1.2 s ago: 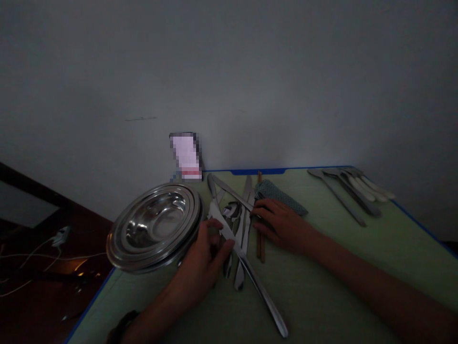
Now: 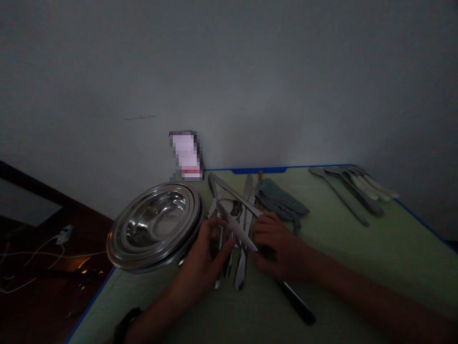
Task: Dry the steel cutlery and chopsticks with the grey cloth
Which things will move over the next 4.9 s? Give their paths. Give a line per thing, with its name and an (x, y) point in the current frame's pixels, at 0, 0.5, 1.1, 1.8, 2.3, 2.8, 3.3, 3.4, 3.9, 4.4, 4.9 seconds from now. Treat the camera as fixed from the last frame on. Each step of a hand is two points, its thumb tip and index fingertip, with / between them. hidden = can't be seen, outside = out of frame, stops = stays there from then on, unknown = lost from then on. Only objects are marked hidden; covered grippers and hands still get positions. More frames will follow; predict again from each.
steel table knife: (259, 254) (259, 229) (239, 233) (233, 211) stops
steel spoon: (233, 236) (233, 236) (233, 236) (241, 217) (253, 207) (257, 211) (254, 212) (256, 215) (258, 217) (263, 215) (265, 219)
grey cloth: (282, 201) (282, 201) (282, 201) (273, 189) (285, 189) (280, 187) (282, 200) (283, 209) (276, 208) (281, 202) (282, 210)
left hand: (230, 240)/(226, 225) (230, 243)/(228, 229) (232, 245)/(230, 229) (239, 223)/(248, 223) (252, 214)/(249, 205) (252, 214)/(259, 211) (255, 216)/(254, 214) (256, 218)/(255, 217) (253, 219)/(256, 216) (260, 226)/(267, 221) (261, 229)/(266, 225)
right hand: (254, 253)/(261, 257) (257, 216)/(254, 211) (254, 232)/(244, 229) (278, 192)/(272, 189) (291, 178)/(286, 180) (295, 176)/(291, 176) (294, 182)/(280, 187) (284, 193)/(276, 189) (271, 203)/(266, 196) (276, 199)/(272, 191) (275, 191)/(270, 197)

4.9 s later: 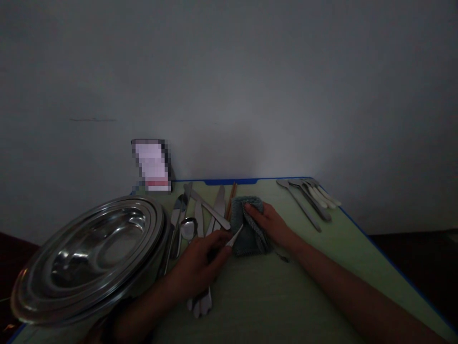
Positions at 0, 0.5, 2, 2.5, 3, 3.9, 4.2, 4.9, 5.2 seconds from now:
steel spoon: (235, 235) (232, 228) (231, 233) (229, 228) (229, 230) (231, 233) (233, 231) (232, 227) (229, 228)
left hand: (231, 247)/(237, 241) (226, 239)/(225, 256) (228, 242)/(224, 261) (224, 235)/(221, 258) (227, 240)/(224, 257) (228, 242)/(223, 263) (228, 241)/(225, 260) (228, 236)/(225, 255) (227, 239)/(224, 253)
right hand: (245, 205)/(241, 211) (247, 215)/(243, 208) (248, 215)/(248, 207) (259, 213)/(255, 210) (245, 212)/(246, 216) (245, 208)/(248, 218) (247, 215)/(245, 216) (251, 199)/(245, 207) (244, 209)/(243, 205)

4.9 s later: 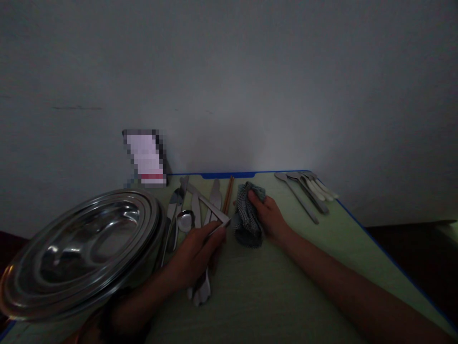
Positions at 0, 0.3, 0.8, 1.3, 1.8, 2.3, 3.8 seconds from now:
right hand: (247, 192)/(241, 201) (241, 202)/(239, 199) (247, 193)/(242, 194) (241, 205)/(240, 199) (245, 199)/(243, 195) (246, 196)/(241, 195) (258, 190)/(245, 191)

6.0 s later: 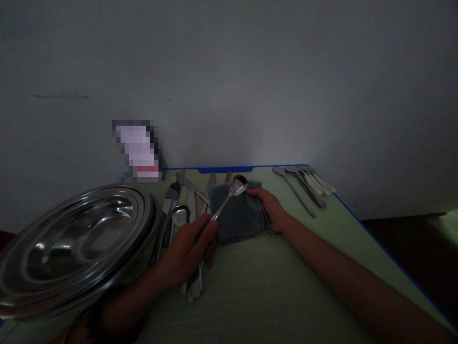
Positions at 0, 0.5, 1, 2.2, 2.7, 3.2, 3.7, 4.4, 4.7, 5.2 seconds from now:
steel spoon: (224, 204) (225, 211) (226, 212) (228, 214) (222, 206) (228, 139) (248, 180) (242, 144) (214, 160) (214, 183)
grey cloth: (238, 212) (242, 200) (239, 204) (240, 208) (231, 191) (243, 128) (256, 141) (231, 156) (236, 193) (241, 209)
left hand: (217, 224)/(214, 242) (221, 226)/(216, 244) (221, 229)/(216, 246) (222, 232)/(218, 251) (214, 225)/(213, 243) (221, 148)/(205, 186) (240, 212)/(222, 231) (216, 181)/(206, 192) (199, 161)/(185, 165) (208, 177)/(200, 208)
right hand: (247, 191)/(244, 193) (268, 173)/(244, 176) (239, 196)/(234, 189) (238, 197)/(234, 195) (242, 170)/(232, 178) (265, 106)/(252, 111) (278, 118)/(267, 123) (242, 128)/(233, 136) (231, 175)/(223, 182) (236, 192)/(230, 196)

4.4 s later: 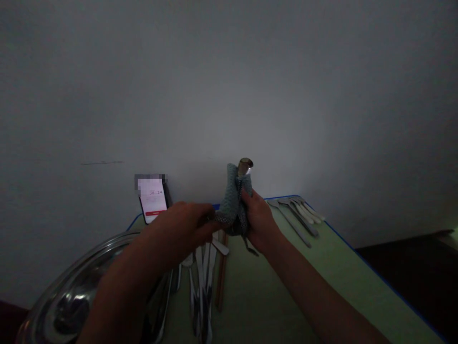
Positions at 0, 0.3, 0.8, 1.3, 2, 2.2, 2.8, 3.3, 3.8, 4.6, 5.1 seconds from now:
steel spoon: (240, 193) (222, 208) (223, 225) (216, 198) (210, 198) (202, 193) (213, 199) (217, 206) (226, 226) (233, 236) (230, 232)
grey cloth: (234, 203) (239, 232) (245, 245) (235, 232) (239, 215) (231, 221) (233, 246) (254, 238) (260, 252) (271, 257) (271, 255)
left hand: (224, 224)/(216, 232) (214, 213)/(202, 213) (219, 220)/(212, 246) (220, 205)/(224, 205) (217, 200)/(214, 218) (214, 190)/(208, 221) (223, 201)/(216, 224) (197, 191)/(198, 211) (228, 209)/(214, 249) (225, 252)/(229, 233) (229, 248)/(233, 229)
right hand: (240, 184)/(234, 187) (235, 218)/(229, 224) (240, 231)/(235, 234) (230, 215)/(228, 225) (237, 205)/(239, 205) (229, 212)/(223, 202) (219, 215)/(223, 229) (240, 217)/(247, 230) (237, 234)/(242, 238) (245, 244)/(252, 247) (244, 241)/(251, 245)

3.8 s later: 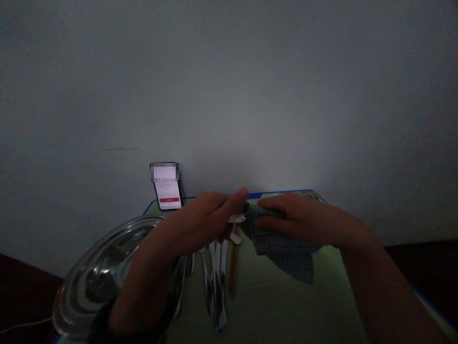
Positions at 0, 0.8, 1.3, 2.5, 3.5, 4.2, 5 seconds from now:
steel spoon: (243, 214) (249, 224) (246, 221) (234, 206) (218, 179) (242, 207) (245, 213)
grey cloth: (278, 242) (291, 248) (290, 246) (285, 236) (270, 208) (258, 208) (276, 235)
left hand: (246, 197)/(231, 236) (242, 239)/(245, 222) (247, 236)/(249, 218) (218, 191)/(213, 214) (218, 164)/(223, 177) (246, 211)/(240, 228) (248, 218)/(240, 228)
right hand: (255, 223)/(258, 228) (263, 233)/(269, 237) (263, 230)/(268, 234) (264, 215)/(269, 223) (263, 187)/(262, 199) (256, 202)/(249, 198) (258, 230)/(252, 226)

